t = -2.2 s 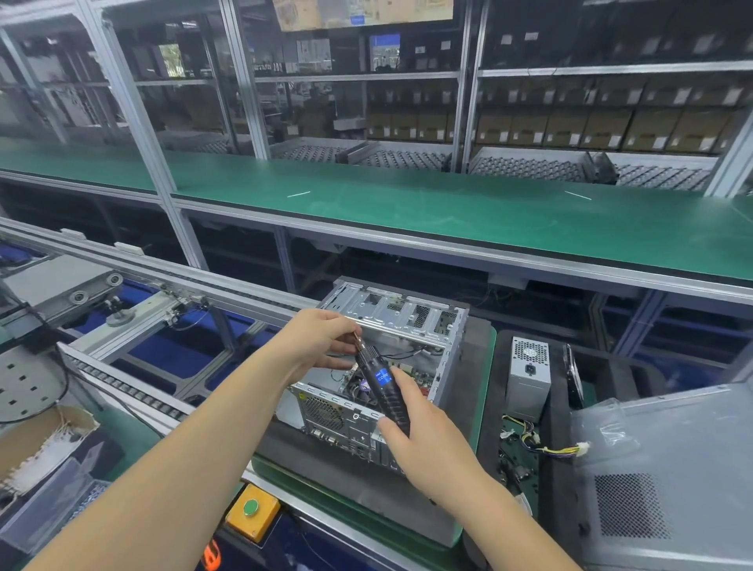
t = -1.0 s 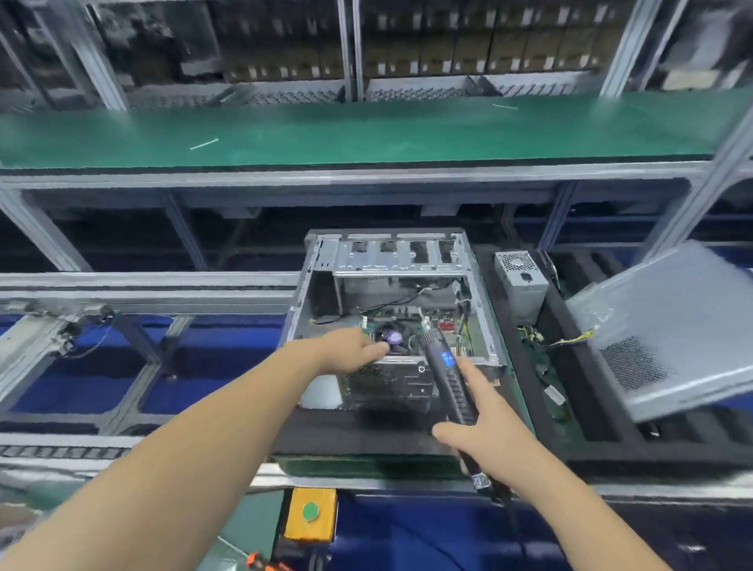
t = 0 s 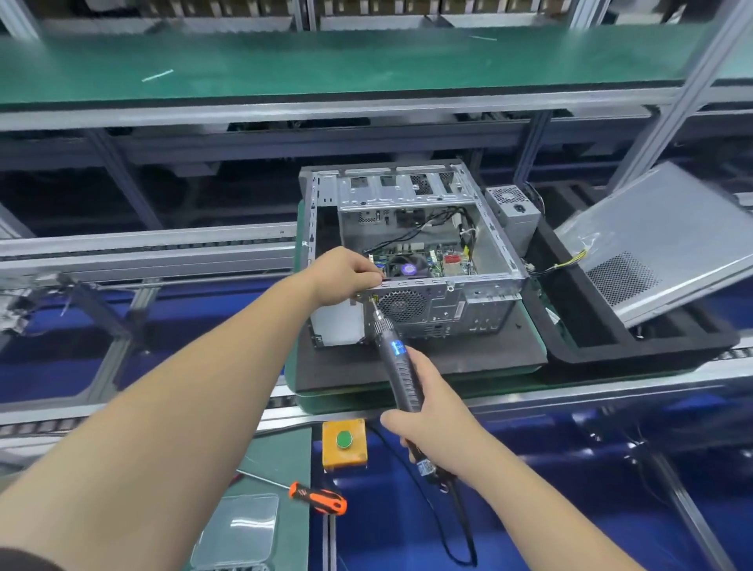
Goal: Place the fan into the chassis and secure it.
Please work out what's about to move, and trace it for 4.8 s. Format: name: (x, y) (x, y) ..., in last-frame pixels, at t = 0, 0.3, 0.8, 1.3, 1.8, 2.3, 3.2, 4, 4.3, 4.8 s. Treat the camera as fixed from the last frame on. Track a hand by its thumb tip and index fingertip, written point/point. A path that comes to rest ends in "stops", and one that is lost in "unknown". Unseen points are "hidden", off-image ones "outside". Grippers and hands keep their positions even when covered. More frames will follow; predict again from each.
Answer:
black electric screwdriver: (406, 384) (407, 382) (403, 387) (403, 386) (397, 377) (405, 388) (408, 371) (401, 352) (399, 348) (404, 341)
left hand: (379, 279)/(382, 284) (379, 278)/(383, 282) (379, 278)/(380, 287) (379, 278)/(379, 288) (380, 278)/(380, 286) (372, 272)/(382, 283) (358, 278)/(372, 304) (351, 263)/(358, 270) (352, 250)/(358, 264) (366, 251)/(365, 270)
right hand: (384, 420)/(392, 344) (386, 417)/(397, 343) (380, 421)/(392, 346) (380, 418)/(393, 345) (375, 403)/(390, 336) (381, 421)/(391, 347) (386, 409)/(390, 328) (379, 395)/(383, 309) (379, 390)/(380, 305) (384, 382)/(386, 295)

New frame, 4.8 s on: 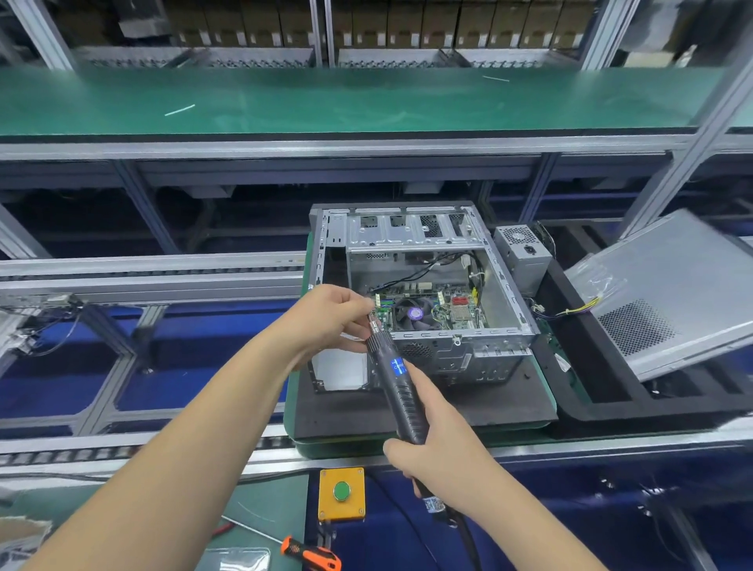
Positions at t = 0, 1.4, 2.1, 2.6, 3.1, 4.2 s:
black electric screwdriver: (407, 406) (432, 435) (425, 454) (415, 449) stops
left hand: (372, 302)/(370, 321) (402, 316)/(379, 338) (378, 331)/(386, 330) (376, 330)/(384, 329) (379, 334)/(385, 335) (382, 342)/(382, 346)
right hand: (384, 451)/(390, 355) (411, 478)/(414, 389) (406, 499)/(406, 407) (396, 492)/(399, 403) (395, 488)/(399, 402) (391, 487)/(396, 399)

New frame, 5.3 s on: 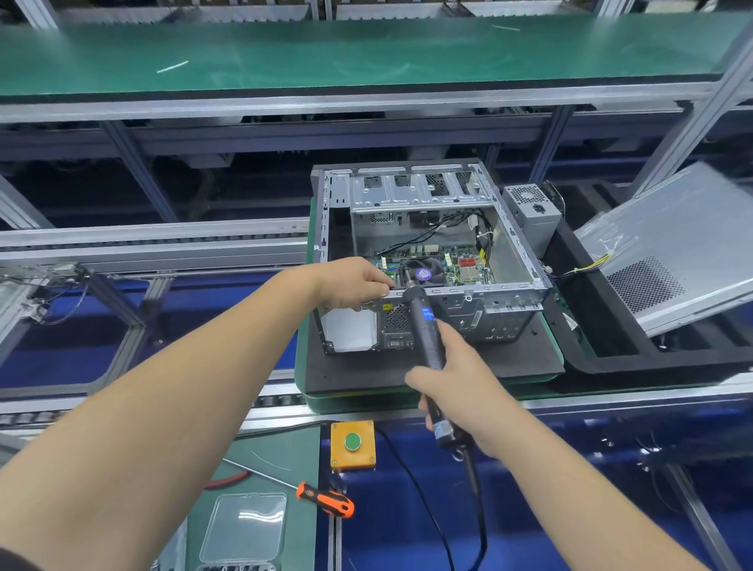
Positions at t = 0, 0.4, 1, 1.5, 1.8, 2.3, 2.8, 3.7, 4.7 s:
black electric screwdriver: (431, 351) (435, 389) (424, 406) (426, 398) (427, 390) (424, 384) (421, 402) hidden (419, 397)
left hand: (385, 289)/(395, 292) (385, 285)/(397, 292) (388, 288)/(398, 291) (389, 285)/(400, 302) (393, 289)/(386, 301) (391, 288)/(384, 301) (381, 296)/(397, 297) (381, 306)/(399, 298) (388, 301)/(395, 303)
right hand: (411, 377)/(420, 317) (412, 423)/(421, 347) (402, 443)/(408, 365) (403, 437)/(409, 355) (406, 426)/(408, 348) (402, 421)/(405, 338) (400, 445)/(407, 364) unknown

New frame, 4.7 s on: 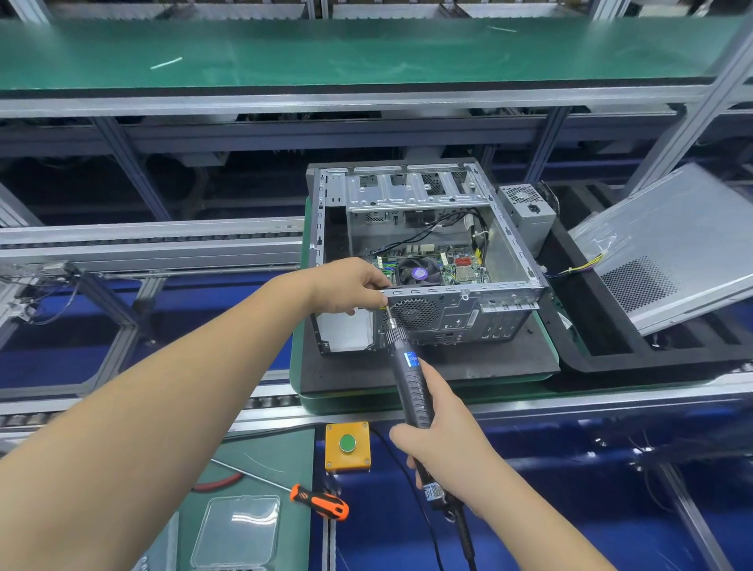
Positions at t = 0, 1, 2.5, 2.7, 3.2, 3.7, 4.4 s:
black electric screwdriver: (415, 397) (416, 392) (466, 379) (450, 390) (424, 386) (422, 387) (415, 384)
left hand: (384, 299)/(391, 302) (381, 289)/(393, 293) (390, 298)/(388, 290) (388, 304)/(389, 289) (384, 304)/(387, 287) (385, 305)/(393, 288) (383, 305)/(396, 296)
right hand: (394, 436)/(397, 354) (398, 425)/(403, 351) (450, 418)/(446, 340) (436, 430)/(428, 350) (408, 426)/(407, 350) (407, 426)/(404, 349) (399, 422)/(402, 346)

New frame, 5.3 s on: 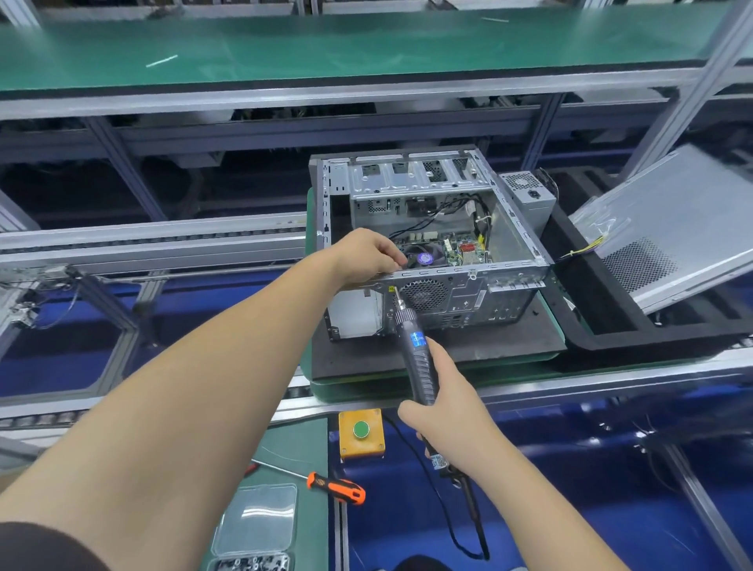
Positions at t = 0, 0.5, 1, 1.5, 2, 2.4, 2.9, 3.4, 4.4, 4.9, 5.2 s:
black electric screwdriver: (422, 373) (422, 374) (424, 376) (429, 373) (431, 371) (434, 363) (433, 379) (430, 377) (426, 374) stops
left hand: (393, 269)/(403, 269) (387, 270)/(397, 266) (380, 265)/(405, 268) (396, 278)/(399, 282) (397, 276)/(390, 287) (396, 251)/(407, 259) (394, 270)/(402, 271) (394, 269)/(401, 272) (395, 282)/(403, 272) stops
right hand: (403, 410)/(418, 332) (404, 410)/(416, 334) (406, 414)/(413, 335) (409, 413)/(413, 329) (411, 412)/(419, 321) (415, 403)/(422, 316) (415, 421)/(420, 335) (412, 417)/(418, 334) (408, 407)/(417, 330) (404, 405)/(419, 327) (404, 402)/(421, 327)

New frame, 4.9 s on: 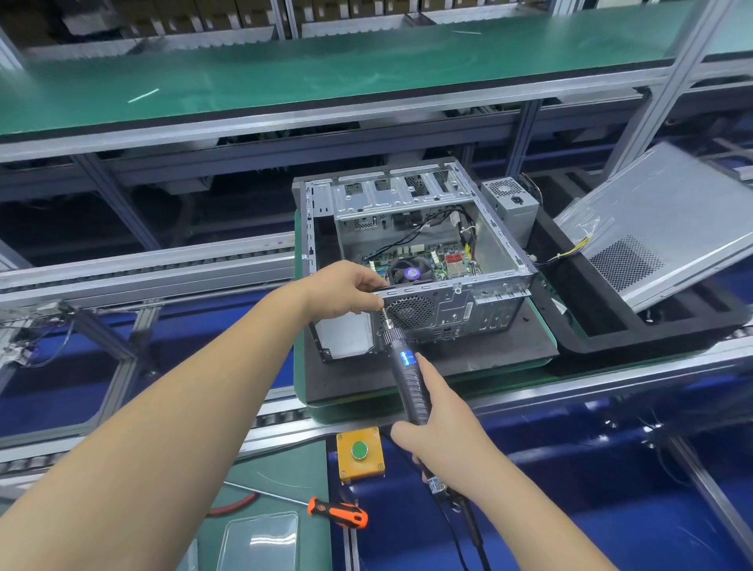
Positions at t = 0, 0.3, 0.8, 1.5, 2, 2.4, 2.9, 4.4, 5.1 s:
black electric screwdriver: (414, 392) (413, 392) (411, 383) (417, 383) (445, 387) (554, 298) (605, 265) (482, 248) (420, 269)
left hand: (381, 302)/(390, 288) (381, 302)/(388, 287) (378, 283)/(393, 292) (374, 288)/(394, 291) (382, 304)/(389, 292) (461, 255)/(458, 242) (534, 314)/(528, 308) (362, 200)/(364, 202) (336, 192)/(343, 207)
right hand: (395, 427)/(407, 346) (395, 424)/(409, 346) (399, 416)/(407, 342) (403, 419)/(410, 342) (429, 427)/(430, 348) (529, 335)/(535, 263) (608, 288)/(580, 243) (476, 296)/(460, 217) (407, 314)/(384, 232)

